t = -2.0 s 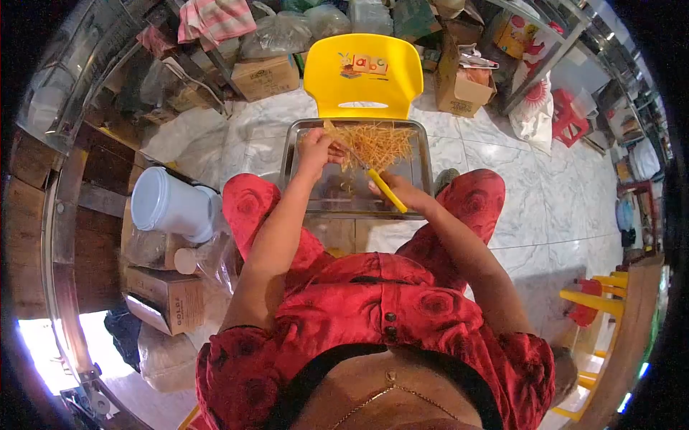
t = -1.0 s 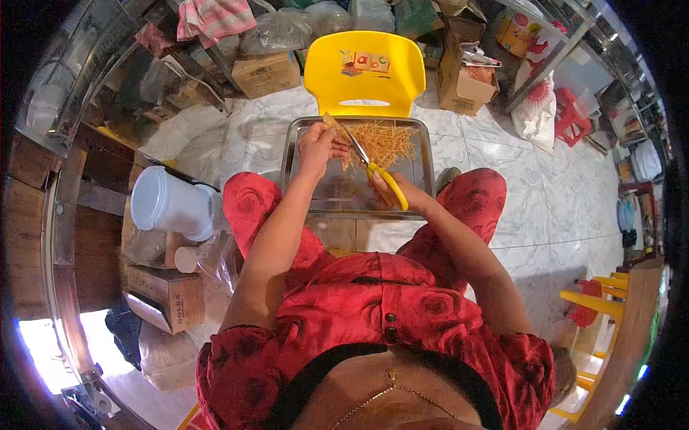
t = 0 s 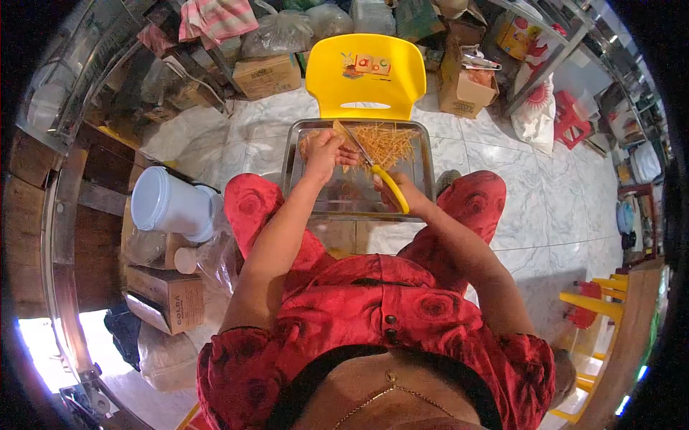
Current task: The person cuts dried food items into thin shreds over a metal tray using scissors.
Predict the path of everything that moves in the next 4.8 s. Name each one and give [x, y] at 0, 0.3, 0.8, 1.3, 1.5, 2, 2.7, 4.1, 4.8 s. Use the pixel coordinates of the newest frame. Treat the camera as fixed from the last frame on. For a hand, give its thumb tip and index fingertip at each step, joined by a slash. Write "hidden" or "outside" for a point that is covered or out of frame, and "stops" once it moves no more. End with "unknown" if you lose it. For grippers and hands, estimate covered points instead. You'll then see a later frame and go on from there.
flat tan piece of dried food: [340, 131] [349, 135] [328, 126] [330, 127] [331, 128] [338, 131] [344, 134] [334, 130] [326, 127]
left hand: [342, 134]/[344, 138] [349, 142]/[350, 145] [328, 130]/[332, 130] [333, 131]/[335, 131] [331, 131]/[335, 132] [341, 138]/[344, 139] [346, 142]/[348, 146] [338, 137]/[341, 139] [329, 131]/[331, 132]

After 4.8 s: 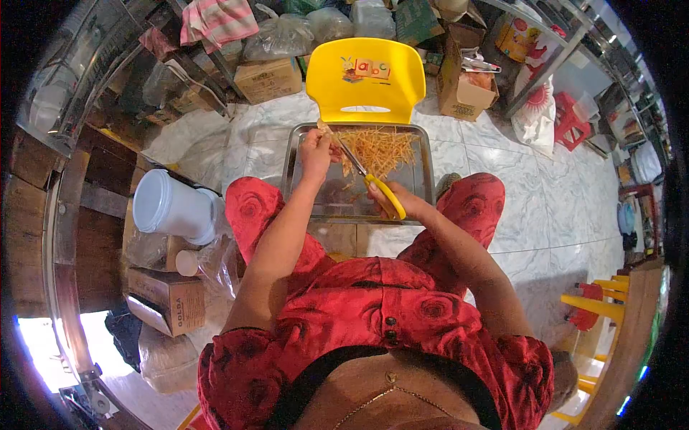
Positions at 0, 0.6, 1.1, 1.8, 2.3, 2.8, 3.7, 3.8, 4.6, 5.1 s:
flat tan piece of dried food: [326, 131] [331, 132] [330, 132] [333, 135] [333, 137] [333, 142] [335, 139] [336, 139] [342, 139] [348, 141]
left hand: [329, 135]/[331, 136] [335, 138]/[337, 139] [332, 137]/[336, 140] [337, 142]/[340, 148] [336, 144]/[340, 149] [338, 148]/[340, 151] [337, 146]/[340, 151] [339, 147]/[341, 151] [345, 147]/[347, 152] [349, 150]/[351, 153]

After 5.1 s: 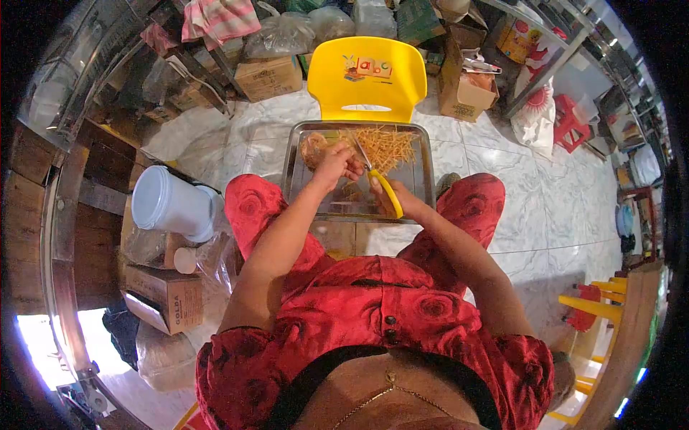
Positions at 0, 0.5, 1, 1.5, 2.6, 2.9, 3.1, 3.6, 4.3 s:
flat tan piece of dried food: [349, 140] [347, 140] [349, 139] [333, 132] [335, 135] [336, 134] [336, 133] [343, 137] [339, 139]
left hand: [350, 148]/[352, 152] [353, 149]/[354, 153] [356, 150]/[357, 156] [336, 138]/[341, 141] [339, 142]/[343, 147] stops

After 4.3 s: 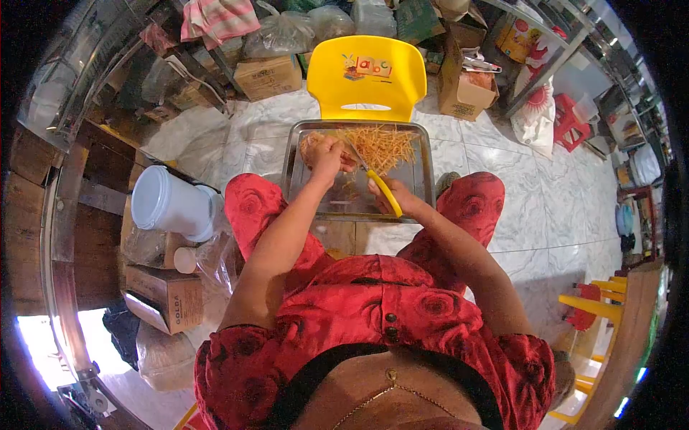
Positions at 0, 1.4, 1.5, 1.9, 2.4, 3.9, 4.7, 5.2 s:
yellow-handled scissors: [371, 174] [373, 170] [373, 170] [369, 174] [368, 177] [373, 195] [373, 189] [375, 174]
flat tan piece of dried food: [338, 138] [346, 141] [345, 142] [335, 135] [329, 134] [358, 175] [359, 169] [336, 138]
left hand: [340, 141]/[345, 144] [348, 146]/[353, 148] [348, 145]/[353, 148] [335, 137]/[340, 141] [327, 134]/[331, 135] [356, 167]/[353, 171] [354, 162]/[352, 166] [335, 139]/[336, 140]
right hand: [368, 188]/[370, 192] [370, 181]/[378, 188] [370, 180]/[378, 186] [369, 184]/[370, 194] [368, 186]/[375, 203] [377, 201]/[389, 199] [380, 198]/[390, 195] [373, 185]/[378, 190]

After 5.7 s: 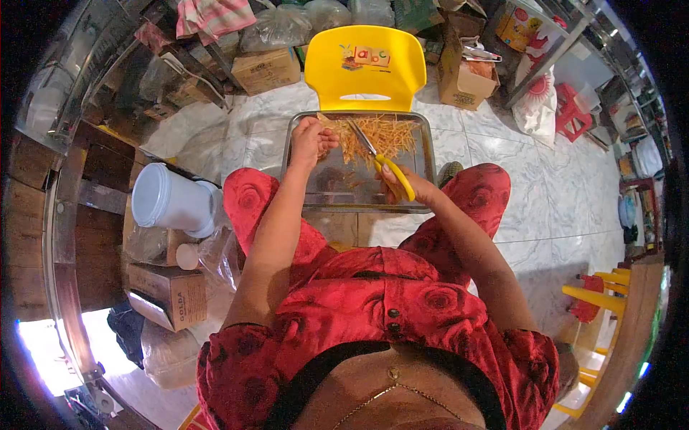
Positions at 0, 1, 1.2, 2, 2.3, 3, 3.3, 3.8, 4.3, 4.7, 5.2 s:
flat tan piece of dried food: [324, 123] [333, 124] [333, 123] [336, 125] [338, 128] [335, 130] [338, 130] [345, 132] [350, 135] [349, 135] [333, 123]
left hand: [320, 123]/[322, 124] [326, 124]/[328, 126] [328, 125]/[330, 126] [334, 127]/[335, 131] [335, 129]/[337, 133] [334, 134]/[337, 135] [337, 134]/[341, 137] [343, 133]/[345, 137] [350, 140]/[351, 143] [349, 140]/[351, 142] [332, 125]/[334, 127]

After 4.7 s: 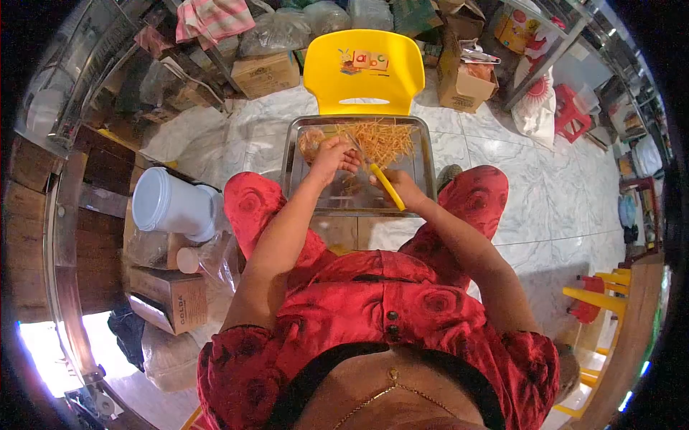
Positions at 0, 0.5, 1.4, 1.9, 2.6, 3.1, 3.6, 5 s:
yellow-handled scissors: [374, 168] [372, 170] [370, 172] [371, 174] [371, 178] [372, 182] [374, 188] [396, 167]
flat tan piece of dried food: [348, 140] [332, 128] [328, 129] [333, 136] [335, 144] [339, 153] [345, 163] hidden
left hand: [348, 145]/[350, 146] [331, 130]/[333, 132] [329, 132]/[329, 131] [333, 137]/[335, 139] [335, 143]/[338, 143] [335, 147]/[337, 148] [339, 155]/[339, 157] [348, 157]/[339, 145]
right hand: [372, 181]/[379, 184] [373, 178]/[376, 191] [371, 182]/[377, 199] [370, 185]/[378, 193] [369, 191]/[380, 199] [369, 200]/[386, 197] [376, 202]/[392, 196] [396, 174]/[394, 189]

